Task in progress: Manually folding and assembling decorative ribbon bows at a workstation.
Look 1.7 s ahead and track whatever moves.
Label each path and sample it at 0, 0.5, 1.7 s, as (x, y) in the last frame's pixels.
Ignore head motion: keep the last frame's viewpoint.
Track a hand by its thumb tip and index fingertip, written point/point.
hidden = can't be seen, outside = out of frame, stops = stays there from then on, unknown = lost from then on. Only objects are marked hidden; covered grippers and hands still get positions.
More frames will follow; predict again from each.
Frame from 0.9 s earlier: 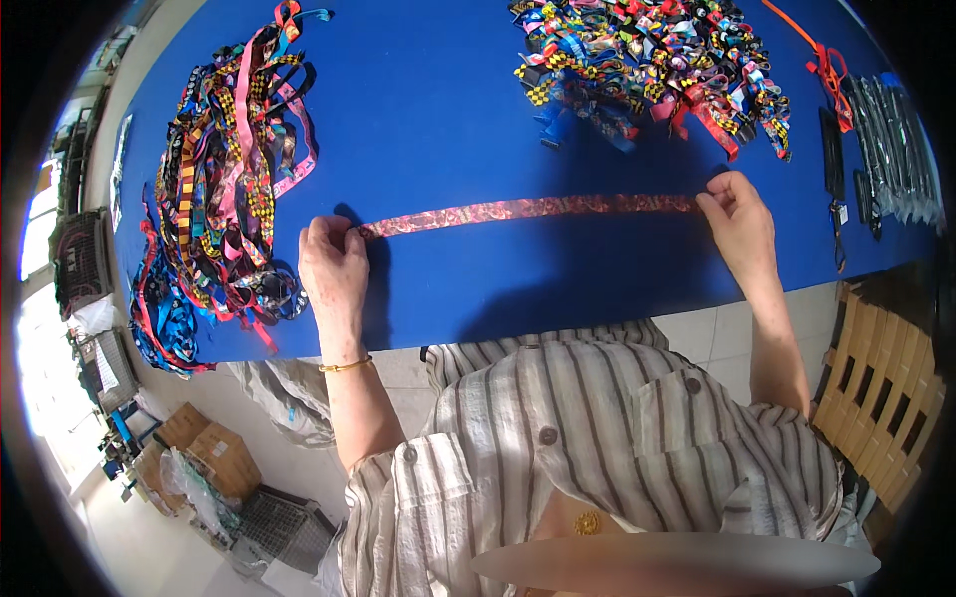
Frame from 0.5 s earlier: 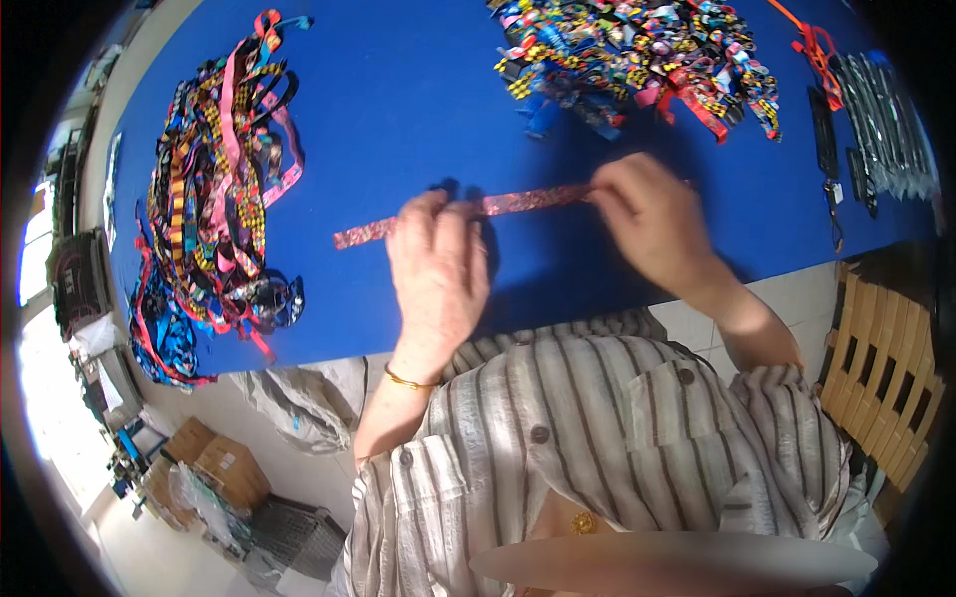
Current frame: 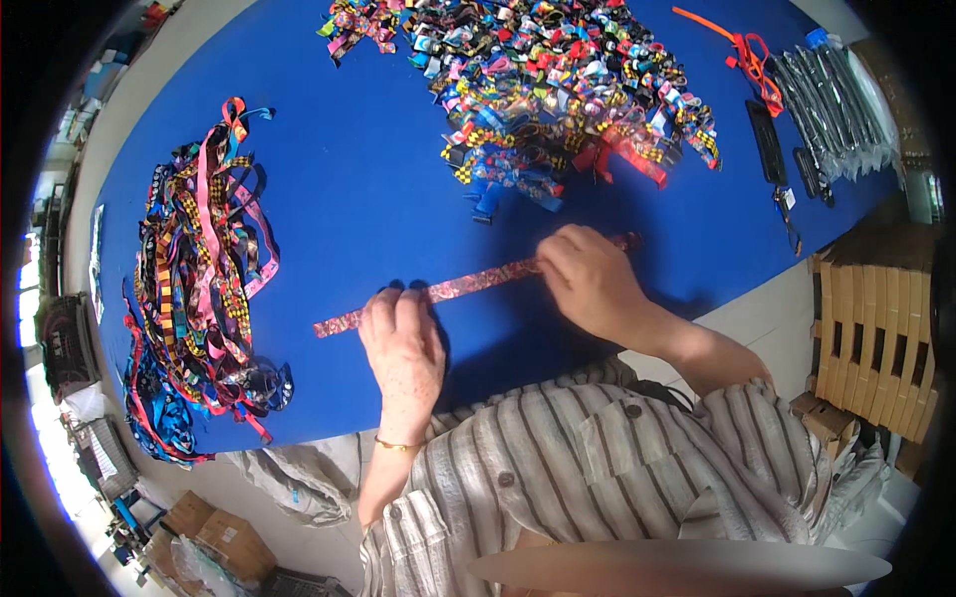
pink patterned ribbon strip: (487, 278) (487, 279) (461, 284)
left hand: (421, 309)/(415, 288) (351, 321)/(343, 316) (351, 320)/(346, 309)
right hand: (549, 264)/(553, 260) (634, 237)/(638, 235) (606, 229)/(606, 228)

